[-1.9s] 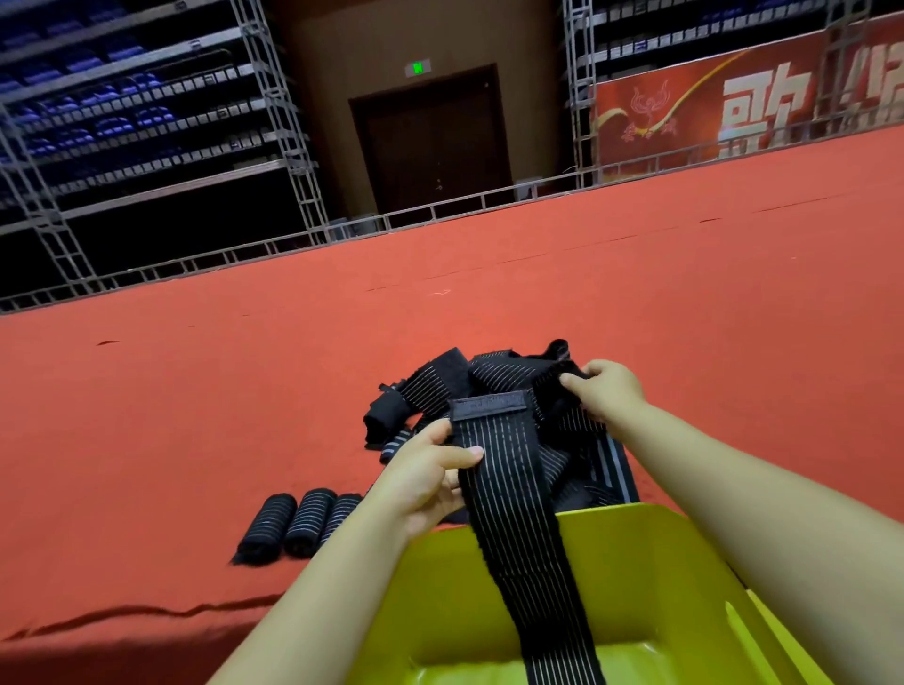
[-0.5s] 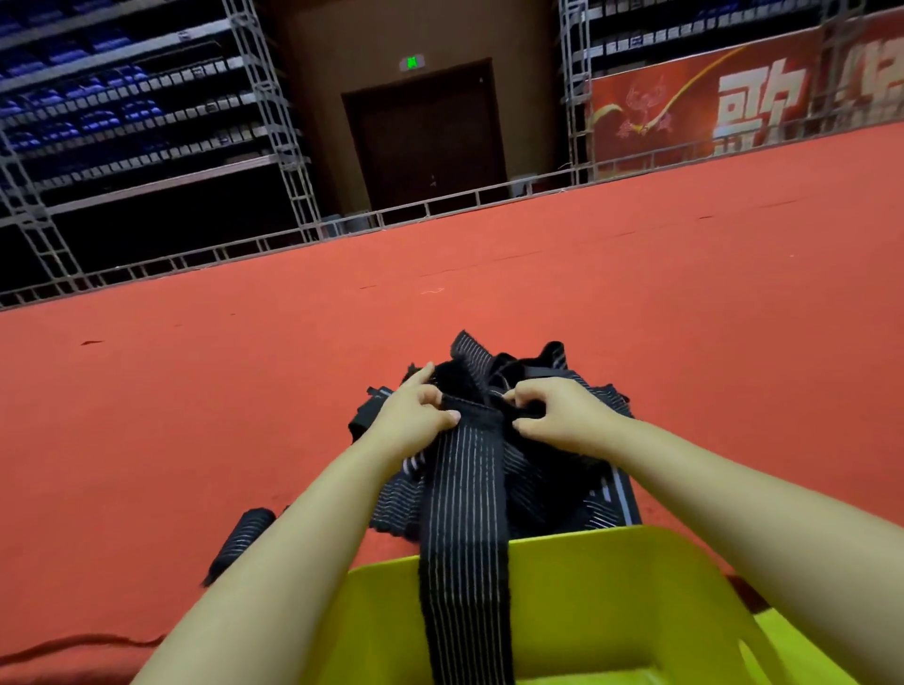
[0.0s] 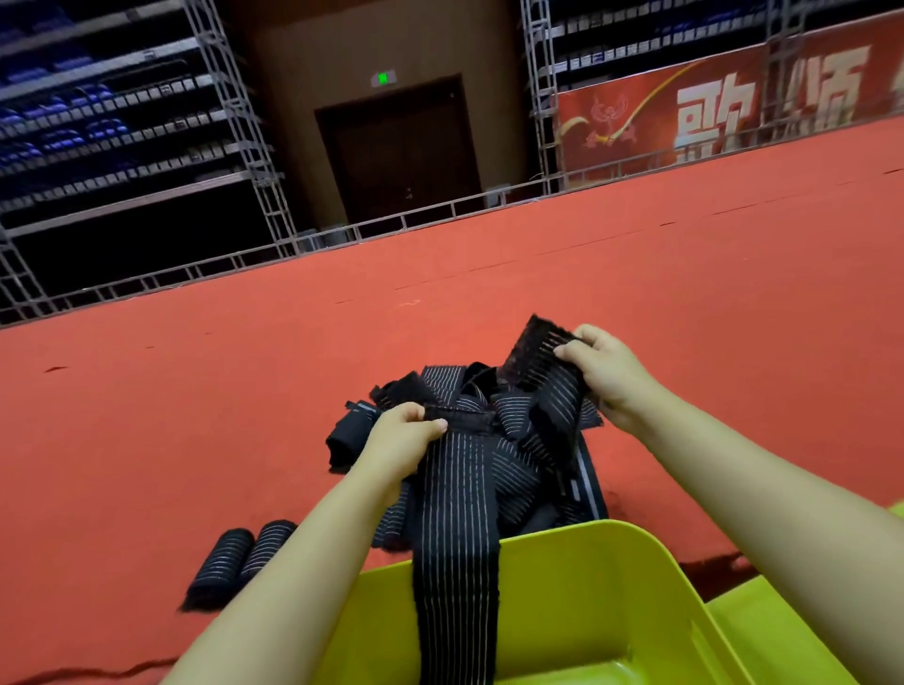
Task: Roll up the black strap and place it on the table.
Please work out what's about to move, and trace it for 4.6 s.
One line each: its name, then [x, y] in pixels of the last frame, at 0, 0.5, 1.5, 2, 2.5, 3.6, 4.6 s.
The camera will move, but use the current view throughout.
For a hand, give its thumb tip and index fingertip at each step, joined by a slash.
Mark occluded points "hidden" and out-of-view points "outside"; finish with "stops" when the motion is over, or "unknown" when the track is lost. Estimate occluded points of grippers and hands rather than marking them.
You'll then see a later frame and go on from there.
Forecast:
black striped elastic strap: [456, 544] [467, 557] outside outside outside outside outside
black striped elastic strap: [551, 381] [590, 325] [569, 664] outside outside outside outside
left hand: [442, 420]/[424, 428] [429, 400]/[428, 346] [406, 440]/[392, 406] [485, 565]/[487, 562] [469, 599]/[512, 595] [487, 619]/[528, 577] [455, 665]/[484, 620]
right hand: [558, 352]/[573, 354] [589, 251]/[610, 256] [471, 433]/[513, 459] [497, 682]/[470, 582] [590, 591]/[595, 554] [566, 603]/[614, 503] [581, 594]/[603, 627]

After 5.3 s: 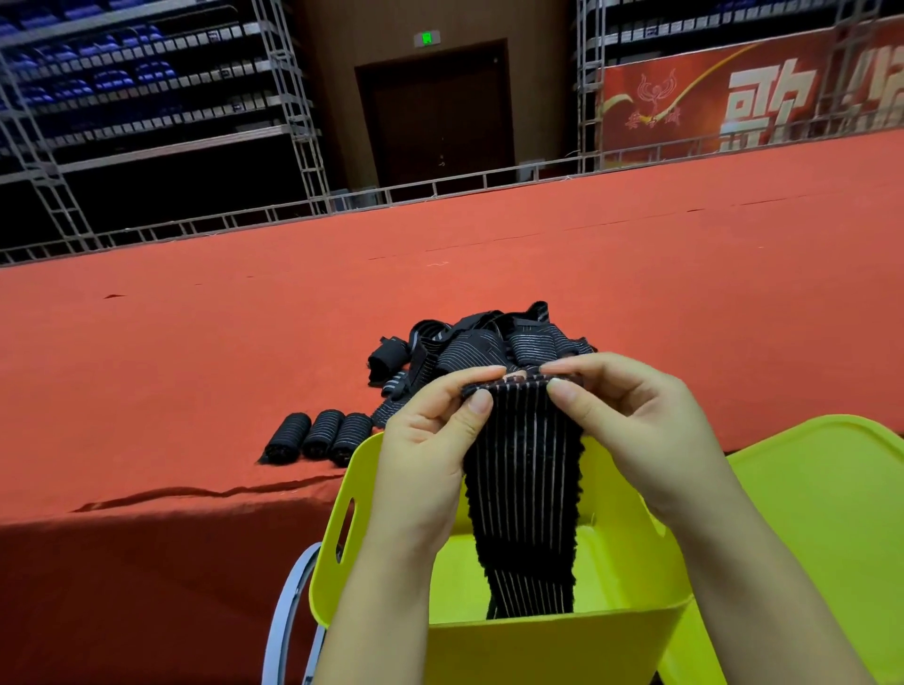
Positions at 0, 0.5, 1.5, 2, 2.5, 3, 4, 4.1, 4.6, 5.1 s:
black striped elastic strap: [524, 487] [539, 496] [527, 483] [535, 484] [538, 477] [544, 479] [530, 471] [536, 471] [536, 481] [539, 483]
black striped elastic strap: [527, 484] [541, 496] [529, 483] [537, 484] [539, 477] [545, 479] [531, 471] [537, 471] [537, 481] [540, 483]
left hand: [493, 395]/[509, 367] [495, 426]/[520, 394] [498, 429]/[507, 411] [502, 401]/[520, 401] [502, 422]/[506, 378] [524, 408]/[522, 398] [511, 430]/[492, 373] [510, 438]/[510, 394] [521, 444]/[521, 411] [506, 413]/[523, 403]
right hand: [541, 389]/[542, 362] [561, 422]/[555, 399] [545, 425]/[538, 392] [548, 421]/[543, 399] [558, 418]/[550, 379] [563, 420]/[560, 387] [553, 430]/[545, 387] [557, 427]/[549, 385] [538, 424]/[531, 399] [536, 434]/[519, 407]

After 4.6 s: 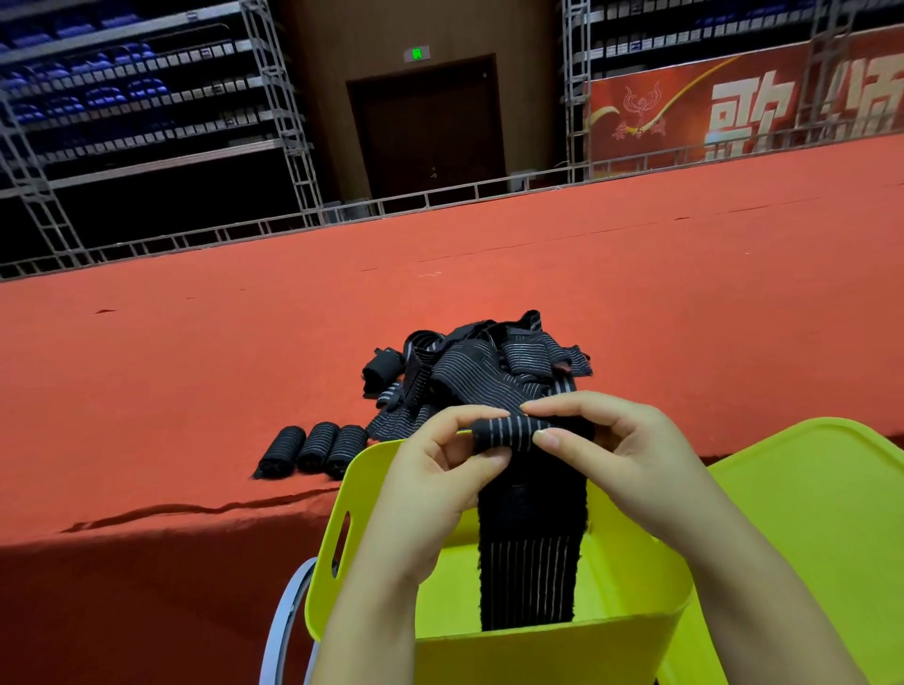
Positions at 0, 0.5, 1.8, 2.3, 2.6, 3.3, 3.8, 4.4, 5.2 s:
black striped elastic strap: [528, 491] [531, 493] [531, 491] [525, 484] [528, 481] [533, 476] [526, 482] [526, 467] [523, 471]
black striped elastic strap: [530, 491] [533, 493] [533, 491] [526, 484] [529, 481] [535, 476] [527, 482] [528, 467] [525, 471]
left hand: [513, 454]/[512, 422] [498, 424]/[514, 414] [503, 427]/[518, 441] [503, 453]/[502, 402] [502, 451]/[496, 395] [510, 451]/[517, 417] [495, 423]/[514, 411] [505, 443]/[504, 399] [494, 426]/[521, 417]
right hand: [530, 434]/[522, 410] [528, 444]/[511, 418] [545, 445]/[534, 407] [554, 427]/[539, 382] [546, 437]/[543, 386] [543, 433]/[547, 389] [529, 451]/[526, 417] [556, 437]/[548, 382] [542, 449]/[535, 416]

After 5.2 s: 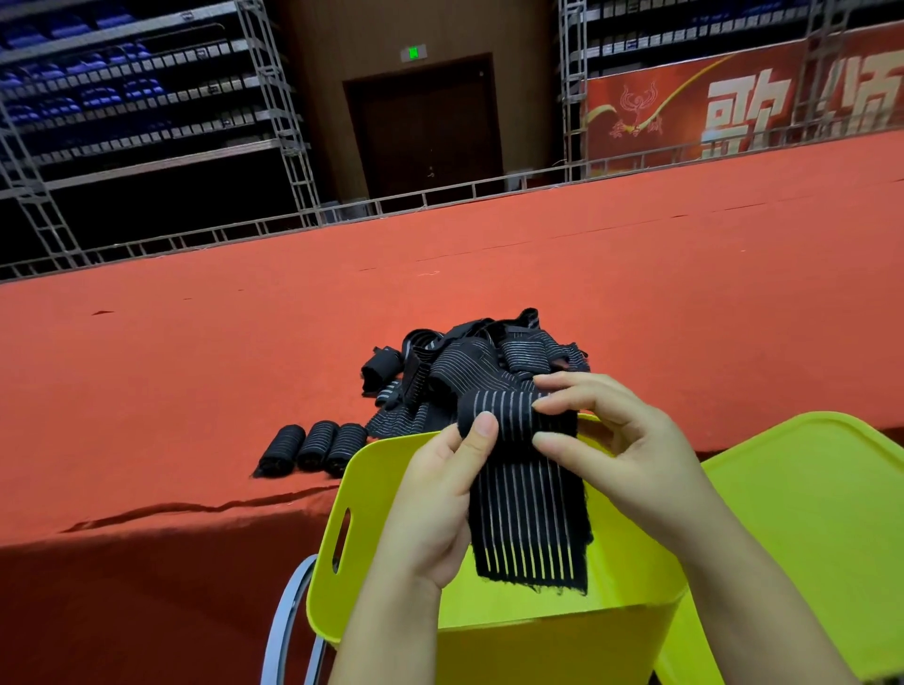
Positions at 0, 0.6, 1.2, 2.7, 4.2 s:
black striped elastic strap: [523, 463] [545, 444] [530, 444] [518, 424] [345, 383]
black striped elastic strap: [524, 463] [547, 444] [532, 444] [518, 424] [345, 383]
left hand: [494, 419]/[519, 411] [529, 461]/[527, 450] [514, 428]/[518, 420] [505, 442]/[495, 406] [342, 382]/[337, 376]
right hand: [541, 441]/[533, 409] [590, 422]/[566, 365] [553, 451]/[548, 386] [514, 448]/[535, 403] [445, 403]/[447, 398]

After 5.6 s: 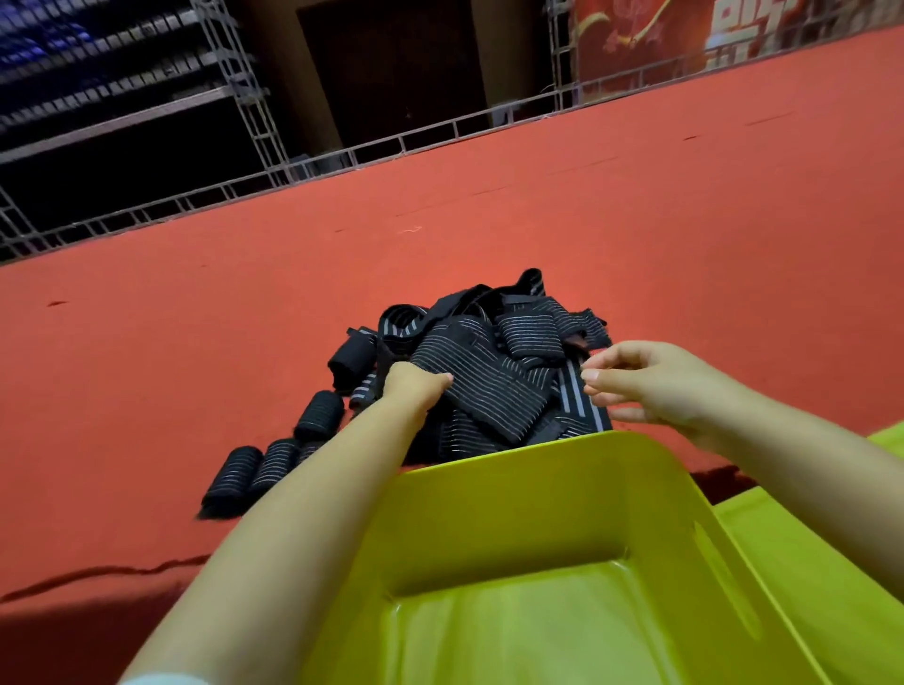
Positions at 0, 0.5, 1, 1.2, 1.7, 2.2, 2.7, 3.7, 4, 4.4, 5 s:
black striped elastic strap: [480, 379] [503, 360] [553, 308] [554, 325] [587, 517] [505, 621] outside outside [486, 642] [492, 513] [494, 517]
black striped elastic strap: [537, 332] [537, 332] [537, 332] [537, 332] [537, 332] [537, 332] [537, 332] [537, 332] [537, 332] [532, 332] [567, 289]
left hand: [452, 375]/[435, 384] [476, 349]/[479, 331] [464, 346]/[482, 367] [481, 334]/[507, 367] [528, 418]/[555, 453] [485, 442]/[503, 401] [480, 486]/[480, 479] [478, 467]/[492, 463] [463, 424]/[457, 433] [483, 394]/[483, 403] [483, 391]/[474, 406]
right hand: [580, 378]/[580, 375] [527, 327]/[529, 342] [555, 317]/[558, 283] [551, 339]/[550, 282] [568, 467]/[550, 377] [568, 421]/[555, 453] [539, 420]/[527, 405] [526, 450]/[530, 436] [533, 351]/[545, 355] [546, 345]/[556, 339] [582, 270]/[587, 269]

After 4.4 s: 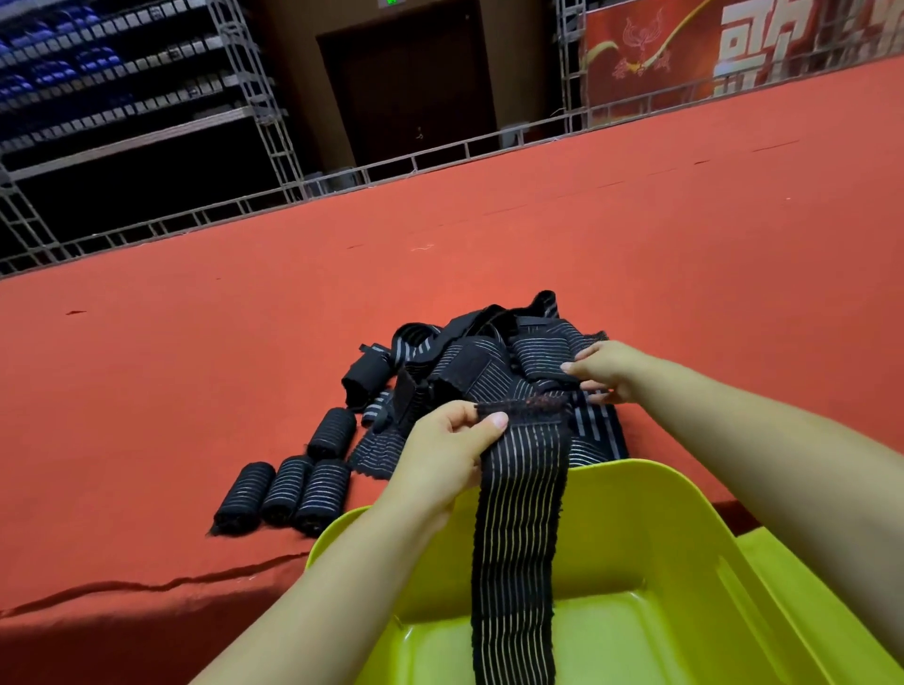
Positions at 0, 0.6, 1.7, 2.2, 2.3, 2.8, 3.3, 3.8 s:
black striped elastic strap: [517, 544] [516, 549] [590, 573] [584, 578] [575, 578] [581, 592] [622, 681] [572, 667]
black striped elastic strap: [548, 354] [586, 313] [670, 373] [662, 451] [659, 450] [651, 459] [644, 493] [577, 474]
left hand: [502, 418]/[502, 426] [502, 414]/[493, 430] [612, 422]/[609, 422] [645, 493]/[640, 488] [652, 496]/[643, 493] [644, 529]/[632, 525] [644, 586]/[631, 587] [532, 532]/[518, 539]
right hand: [562, 368]/[571, 362] [600, 294]/[606, 293] [647, 402]/[664, 392] [546, 337]/[570, 333] [547, 385]/[588, 369] [602, 359]/[626, 371] [614, 444]/[613, 439] [610, 418]/[607, 410]

